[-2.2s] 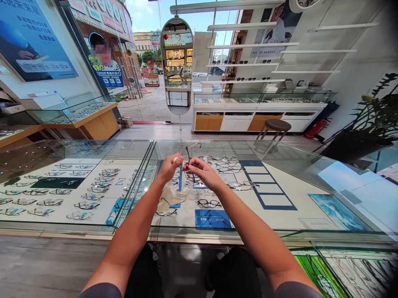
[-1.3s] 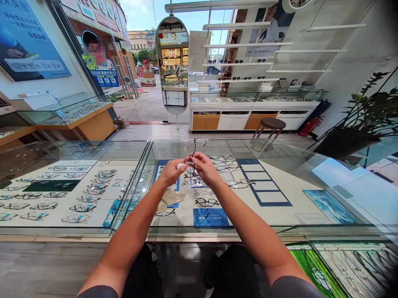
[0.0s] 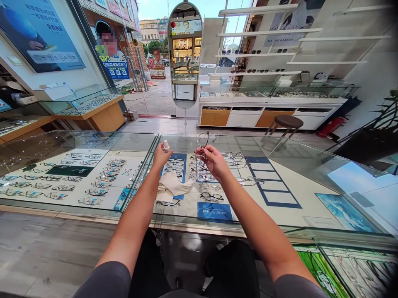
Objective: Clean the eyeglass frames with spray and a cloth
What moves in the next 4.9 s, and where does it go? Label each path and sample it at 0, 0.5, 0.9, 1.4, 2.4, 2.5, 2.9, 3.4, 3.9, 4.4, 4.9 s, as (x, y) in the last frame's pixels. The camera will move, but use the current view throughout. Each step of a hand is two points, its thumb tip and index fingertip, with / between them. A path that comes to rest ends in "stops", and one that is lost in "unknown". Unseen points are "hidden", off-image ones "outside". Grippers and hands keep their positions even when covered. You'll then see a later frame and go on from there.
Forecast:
beige cleaning cloth: (172, 186) (172, 186) (173, 184) (175, 154) (185, 166) (187, 167) (191, 163) (192, 160) (197, 156) (201, 165) (203, 165)
left hand: (173, 151)/(166, 144) (182, 178)/(180, 174) (182, 179)/(176, 178) (168, 138)/(169, 137) (190, 156)/(189, 152) (192, 160)/(191, 155) (193, 156)/(193, 156) (189, 149)/(188, 153) (194, 153)/(189, 156) (199, 156)/(196, 150) (199, 155)/(193, 152)
right hand: (204, 149)/(205, 151) (207, 146)/(208, 149) (208, 146)/(209, 149) (208, 146)/(209, 148) (204, 150)/(204, 152) (205, 149)/(205, 151) (212, 145)/(211, 147) (209, 147)/(208, 148) (206, 147)/(207, 149) (207, 147)/(207, 150) (204, 149)/(205, 151)

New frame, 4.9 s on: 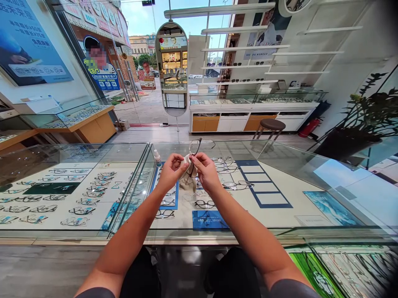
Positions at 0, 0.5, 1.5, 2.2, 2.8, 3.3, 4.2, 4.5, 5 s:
dark-rimmed eyeglasses: (195, 155) (195, 156) (194, 155) (195, 155) (192, 155) (193, 155) (190, 155) (189, 155) (187, 154)
left hand: (188, 163)/(183, 161) (189, 166)/(186, 163) (190, 166)/(189, 162) (193, 168)/(195, 168) (196, 172)/(193, 172) (198, 177)/(196, 171) (190, 163)/(190, 163) (186, 161)/(190, 163) (188, 163)/(184, 166)
right hand: (192, 158)/(194, 158) (192, 159)/(193, 159) (193, 158)/(194, 160) (194, 157)/(194, 159) (193, 159)/(192, 162) (194, 157)/(195, 160) (190, 160)/(192, 164) (194, 158)/(194, 157) (194, 155)/(195, 167)

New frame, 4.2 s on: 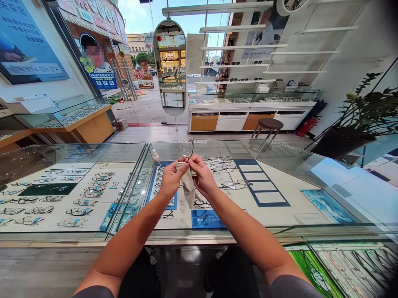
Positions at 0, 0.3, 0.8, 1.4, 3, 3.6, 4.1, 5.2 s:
dark-rimmed eyeglasses: (189, 155) (188, 154) (185, 154) (182, 153) (193, 153) (182, 159) stops
beige cleaning cloth: (188, 182) (187, 178) (184, 175) (183, 176) (185, 175) (176, 173) (175, 171) (178, 177)
left hand: (188, 163)/(189, 163) (185, 161)/(189, 163) (187, 163)/(183, 166) (181, 159)/(181, 163) (180, 157)/(187, 163) (167, 149)/(174, 152) (171, 152)/(174, 154) (184, 163)/(180, 163)
right hand: (189, 160)/(191, 163) (193, 158)/(193, 156) (193, 155)/(194, 167) (186, 160)/(191, 167) (193, 156)/(191, 156) (185, 169)/(184, 171) (183, 166)/(182, 168) (180, 173)/(180, 172)

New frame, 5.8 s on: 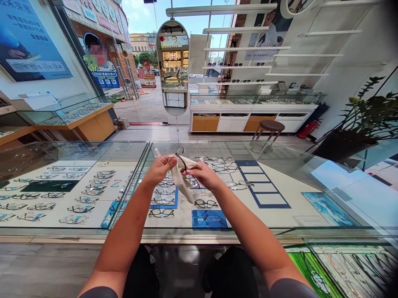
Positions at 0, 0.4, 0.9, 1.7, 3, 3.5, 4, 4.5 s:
dark-rimmed eyeglasses: (182, 161) (180, 159) (182, 161) (185, 158) (196, 151) (192, 154) (188, 163) (183, 149)
left hand: (178, 159)/(180, 166) (186, 165)/(181, 163) (182, 162)/(182, 162) (168, 149)/(171, 159) (176, 163)/(170, 168) (170, 155)/(167, 158) (191, 170)/(182, 152) (180, 152)/(161, 138)
right hand: (185, 172)/(183, 173) (185, 172)/(182, 172) (188, 168)/(184, 167) (189, 165)/(187, 167) (199, 156)/(198, 160) (198, 157)/(195, 162) (194, 165)/(194, 170) (212, 142)/(210, 150)

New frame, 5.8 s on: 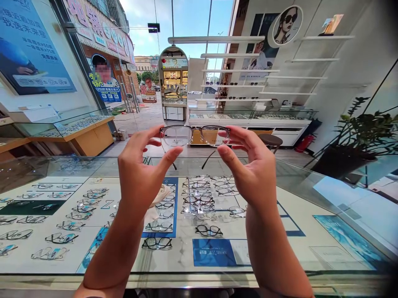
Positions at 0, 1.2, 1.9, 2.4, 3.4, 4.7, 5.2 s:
left hand: (181, 147)/(166, 127) (186, 149)/(169, 129) (180, 147)/(168, 127) (180, 145)/(169, 129) (184, 145)/(163, 118) (184, 145)/(163, 118) (184, 146)/(159, 119)
right hand: (217, 146)/(224, 127) (213, 149)/(216, 131) (218, 148)/(224, 127) (221, 148)/(228, 125) (214, 149)/(224, 121) (211, 152)/(220, 122) (215, 150)/(221, 123)

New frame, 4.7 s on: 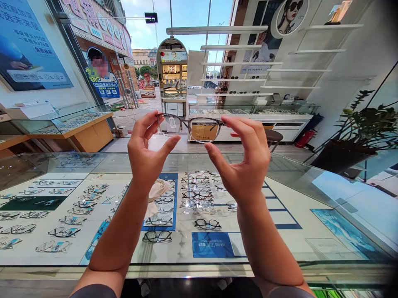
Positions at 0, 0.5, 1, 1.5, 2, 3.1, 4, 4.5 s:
dark-rimmed eyeglasses: (189, 127) (189, 127) (190, 129) (195, 134) (196, 134) (194, 135) (193, 162) (195, 189)
left hand: (182, 139)/(160, 111) (182, 141)/(155, 112) (184, 147)/(150, 118) (190, 149)/(154, 121) (191, 146)/(160, 119) (192, 149)/(165, 119) (185, 160)/(200, 144) (204, 171)/(214, 172)
right hand: (209, 146)/(218, 115) (212, 144)/(219, 116) (228, 136)/(224, 118) (238, 130)/(231, 126) (234, 130)/(230, 126) (228, 132)/(225, 130) (205, 166)/(200, 160) (213, 190)/(208, 186)

